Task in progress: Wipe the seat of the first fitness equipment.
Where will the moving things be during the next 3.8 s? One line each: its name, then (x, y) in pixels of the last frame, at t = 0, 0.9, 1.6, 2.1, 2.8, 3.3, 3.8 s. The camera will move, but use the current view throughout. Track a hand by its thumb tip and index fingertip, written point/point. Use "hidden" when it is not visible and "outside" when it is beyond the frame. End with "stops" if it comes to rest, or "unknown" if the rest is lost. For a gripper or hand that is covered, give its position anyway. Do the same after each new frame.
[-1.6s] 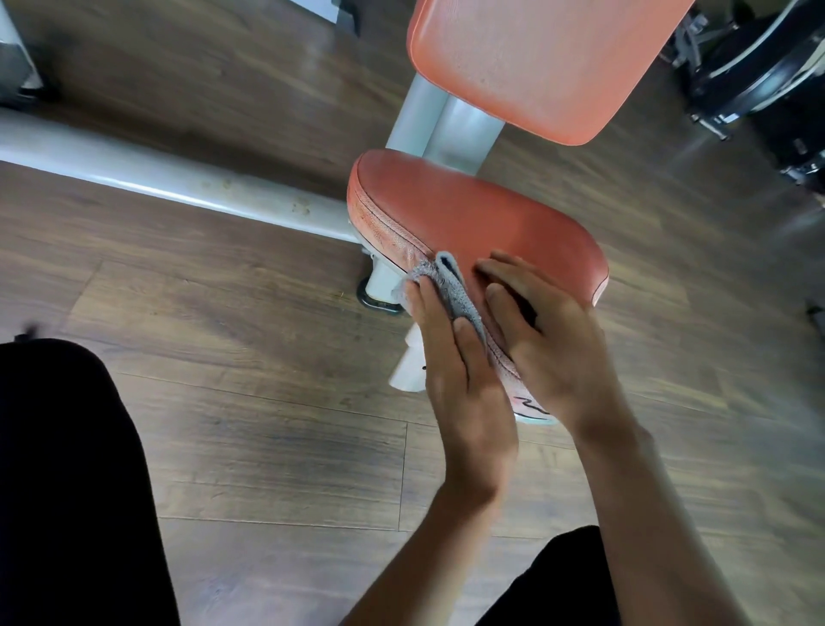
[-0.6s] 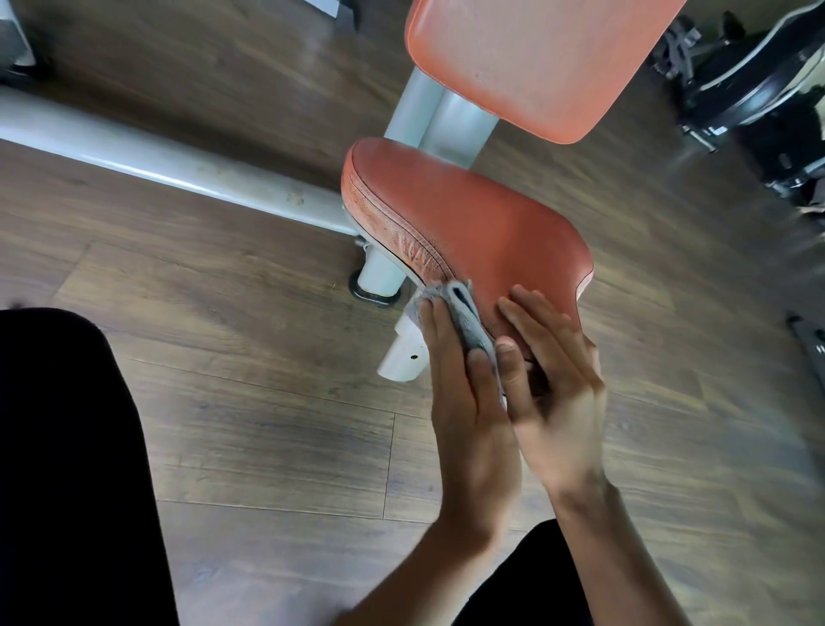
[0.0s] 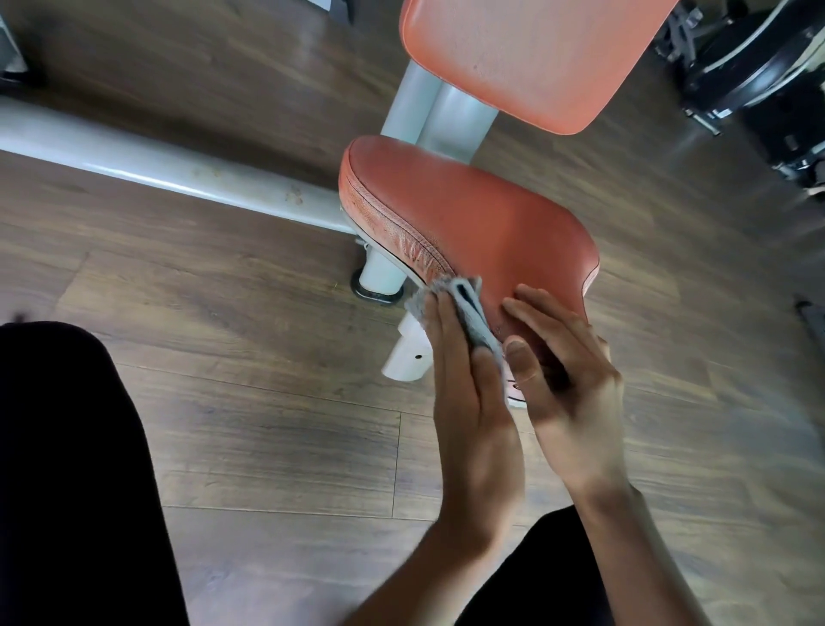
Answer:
grey cleaning cloth: (464, 318) (456, 302) (564, 337) (535, 372) (565, 384) (552, 386) (569, 379)
left hand: (478, 339)/(444, 286) (450, 180)/(475, 179) (480, 230)/(484, 222) (538, 277)/(544, 266) (568, 311)/(575, 304) (570, 309)/(575, 301) (563, 311)/(577, 310)
right hand: (518, 334)/(508, 305) (481, 225)/(493, 241) (512, 295)/(543, 289) (517, 359)/(589, 380) (559, 388)/(609, 406) (534, 383)/(591, 400) (562, 385)/(612, 392)

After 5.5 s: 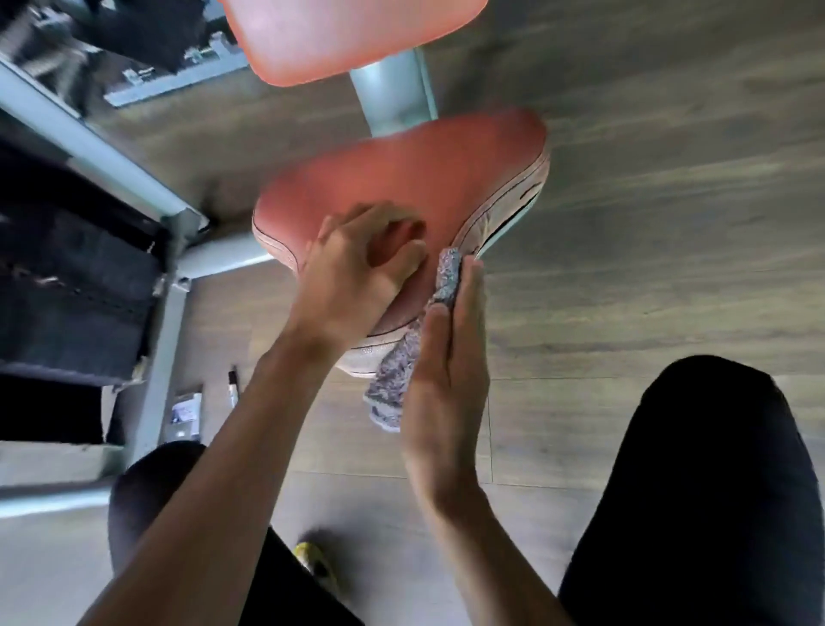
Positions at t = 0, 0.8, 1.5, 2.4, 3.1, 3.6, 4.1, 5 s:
grey cleaning cloth: (410, 346) (422, 338) (419, 339) (452, 290) (453, 333) (507, 201) (501, 217) (514, 201)
left hand: (425, 243)/(428, 216) (423, 244)/(424, 215) (417, 261)/(423, 236) (418, 254)/(429, 229) (453, 219)/(460, 190) (478, 171)/(494, 142) (478, 174)/(493, 145) (487, 172)/(499, 143)
right hand: (441, 310)/(470, 254) (444, 297)/(476, 248) (450, 284)/(482, 241) (476, 249)/(496, 213) (464, 285)/(480, 248) (511, 203)/(551, 180) (497, 223)/(541, 193) (532, 191)/(564, 168)

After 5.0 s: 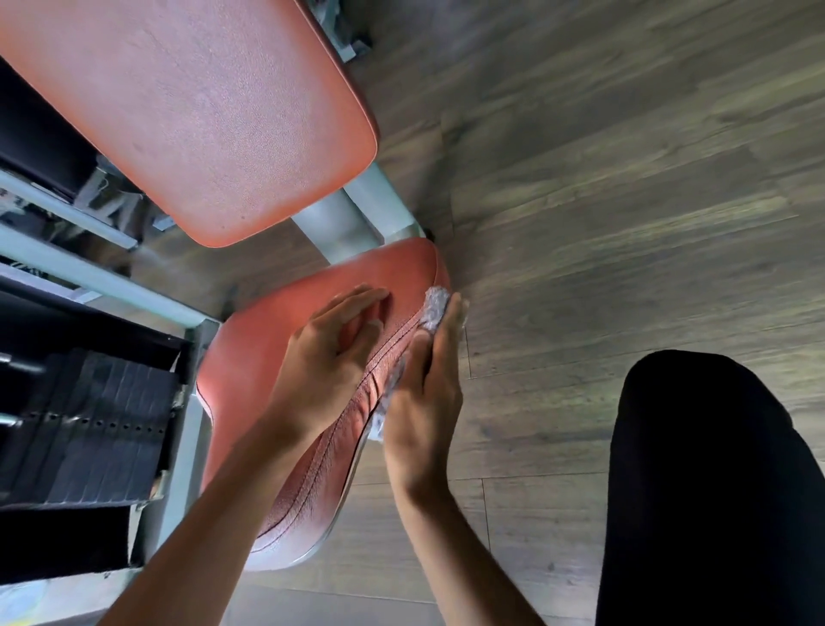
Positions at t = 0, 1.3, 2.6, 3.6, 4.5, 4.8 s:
grey cleaning cloth: (410, 346) (438, 310) (391, 392) (330, 307) (323, 300) (303, 329)
left hand: (377, 322)/(387, 290) (398, 304)/(406, 271) (282, 403)/(298, 371) (249, 419)/(264, 391) (243, 440)/(250, 410) (246, 444)/(254, 411)
right hand: (423, 335)/(461, 300) (448, 237)/(429, 230) (392, 381)/(428, 339) (290, 321)/(279, 299) (297, 307)/(293, 296) (294, 353)/(279, 335)

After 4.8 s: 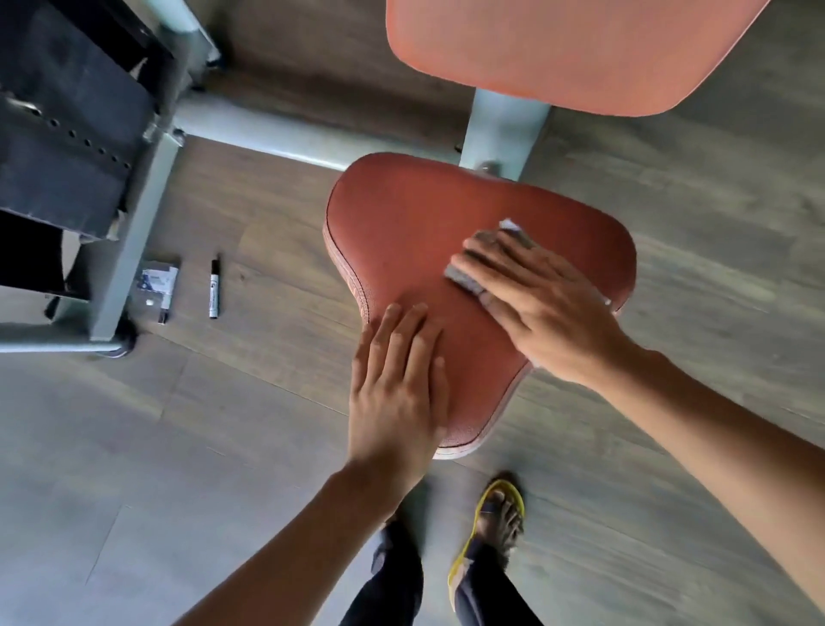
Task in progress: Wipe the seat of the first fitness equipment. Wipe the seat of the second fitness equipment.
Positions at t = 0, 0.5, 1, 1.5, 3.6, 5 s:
grey cleaning cloth: (505, 268) (528, 245) (519, 260) (583, 346) hidden hidden
left hand: (429, 356)/(431, 322) (430, 356)/(431, 320) (431, 354)/(431, 321) (436, 379)/(455, 338) unknown
right hand: (488, 288)/(467, 250) (507, 267)/(501, 223) (515, 269)/(508, 234) (587, 331)/(562, 283) unknown

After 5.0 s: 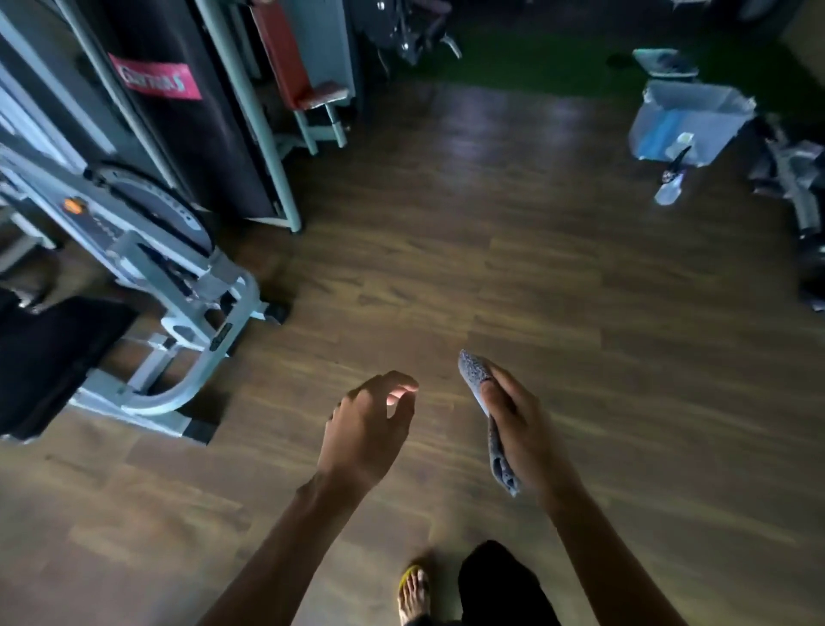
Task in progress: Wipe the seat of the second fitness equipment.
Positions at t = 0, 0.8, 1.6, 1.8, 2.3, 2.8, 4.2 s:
grey cleaning cloth: (489, 416) (457, 114) (412, 35) (406, 21) (371, 0) (350, 16) (337, 86)
left hand: (409, 394)/(420, 386) (417, 110)/(423, 107) (386, 21)/(389, 28) (383, 2)/(384, 13) outside (337, 13)/(338, 15) (332, 91)/(324, 93)
right hand: (483, 380)/(471, 359) (453, 103)/(446, 92) (410, 24)/(408, 24) (404, 13)/(401, 9) outside/(366, 1) (343, 11)/(339, 15) (339, 87)/(333, 89)

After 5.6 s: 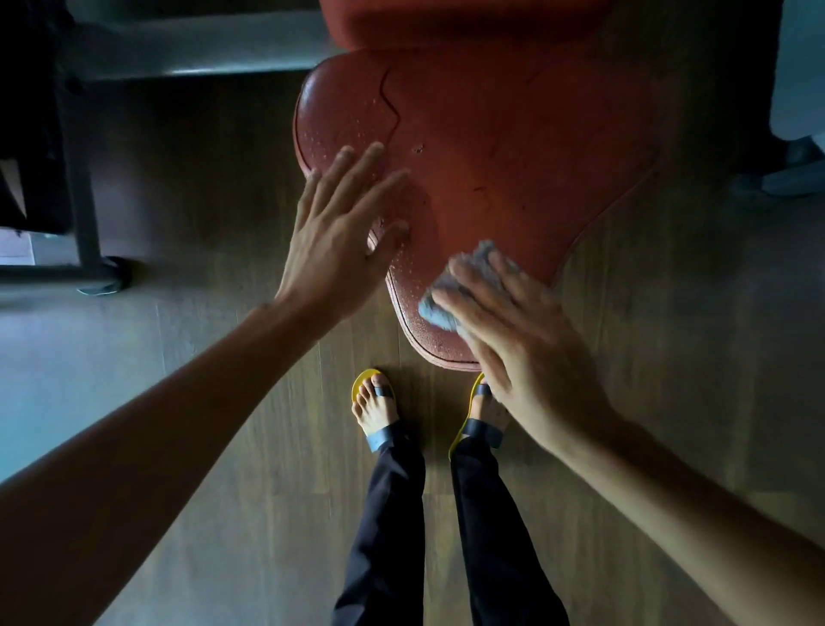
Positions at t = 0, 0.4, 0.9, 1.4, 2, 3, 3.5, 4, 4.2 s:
grey cleaning cloth: (467, 294) (446, 276) (445, 314) (453, 267) (441, 282) (497, 211) (487, 245) (565, 218) (609, 180)
left hand: (403, 224)/(400, 171) (371, 202)/(366, 151) (381, 186)/(366, 124) (383, 188)/(370, 125) (387, 189)/(369, 126) (383, 191)/(367, 130) (389, 188)/(371, 127) (448, 196)/(450, 128) (531, 202)/(519, 136)
right hand: (467, 320)/(448, 284) (449, 295)/(429, 259) (450, 342)/(418, 309) (457, 289)/(434, 247) (432, 316)/(407, 272) (477, 240)/(475, 192) (488, 264)/(470, 220) (558, 233)/(568, 185) (603, 185)/(622, 142)

